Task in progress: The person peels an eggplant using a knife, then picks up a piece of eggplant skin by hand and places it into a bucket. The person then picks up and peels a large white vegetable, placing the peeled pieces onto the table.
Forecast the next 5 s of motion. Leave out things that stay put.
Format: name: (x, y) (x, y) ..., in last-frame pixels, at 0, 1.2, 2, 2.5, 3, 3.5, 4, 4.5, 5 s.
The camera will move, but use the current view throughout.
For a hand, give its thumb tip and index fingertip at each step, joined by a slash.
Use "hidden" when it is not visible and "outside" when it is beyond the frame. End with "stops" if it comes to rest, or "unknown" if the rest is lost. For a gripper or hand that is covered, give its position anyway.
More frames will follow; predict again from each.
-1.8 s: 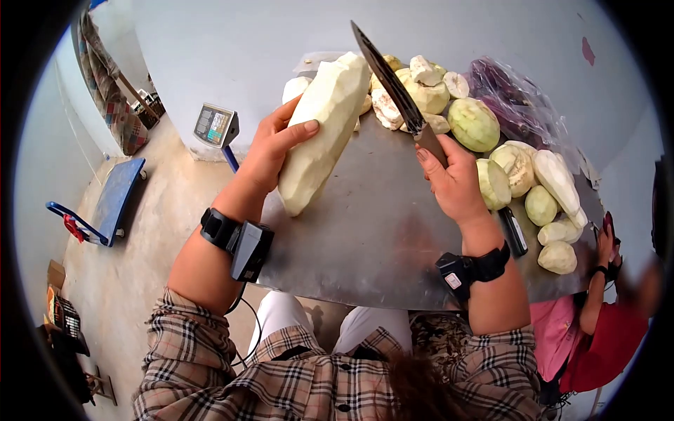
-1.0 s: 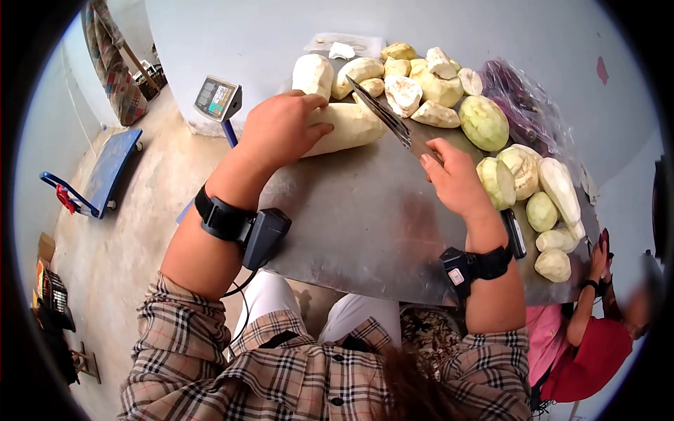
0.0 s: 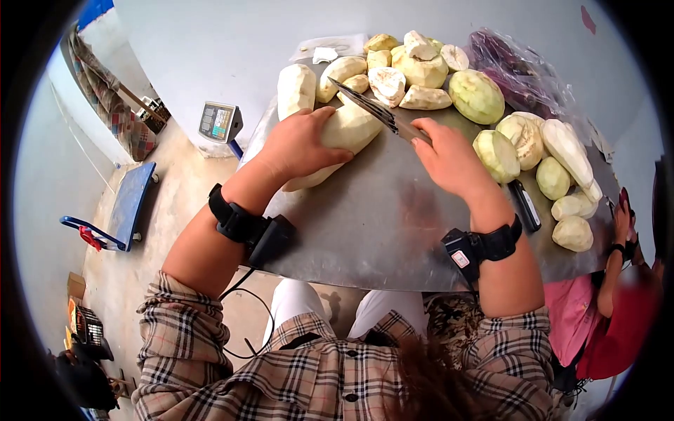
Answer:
left hand: (346, 156)/(329, 111) (321, 140)/(326, 124) (342, 161)/(328, 118) (333, 161)/(330, 116) (324, 160)/(330, 120) (318, 136)/(327, 124) (310, 142)/(333, 138) (316, 145)/(337, 140) (331, 164)/(339, 142)
right hand: (416, 139)/(415, 129) (421, 143)/(424, 131) (417, 152)/(422, 138) (421, 150)/(428, 140) stops

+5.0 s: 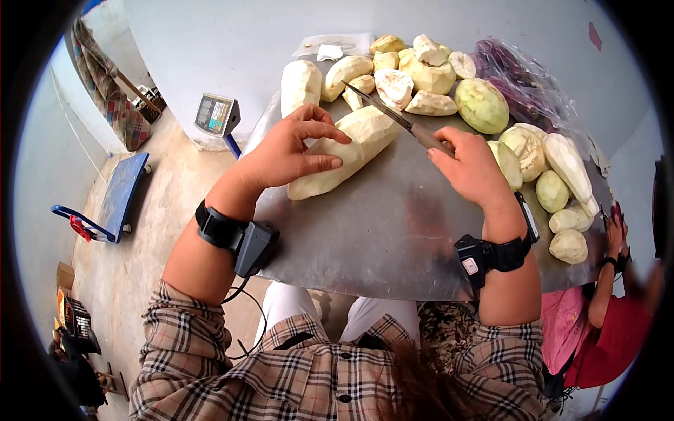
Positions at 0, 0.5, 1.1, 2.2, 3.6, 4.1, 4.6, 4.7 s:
kitchen knife with brown handle: (399, 119) (399, 119) (400, 119) (417, 115) (415, 122) stops

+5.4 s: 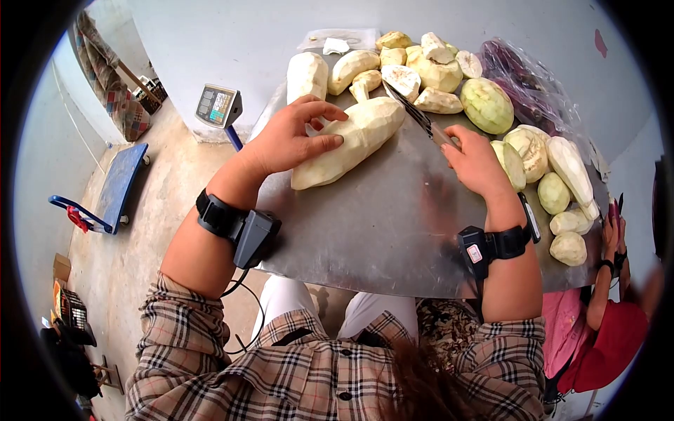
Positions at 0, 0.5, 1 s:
kitchen knife with brown handle: (421, 119) (429, 87) (419, 87)
right hand: (445, 147)/(447, 135) (449, 126)/(447, 112) (437, 133)/(438, 126)

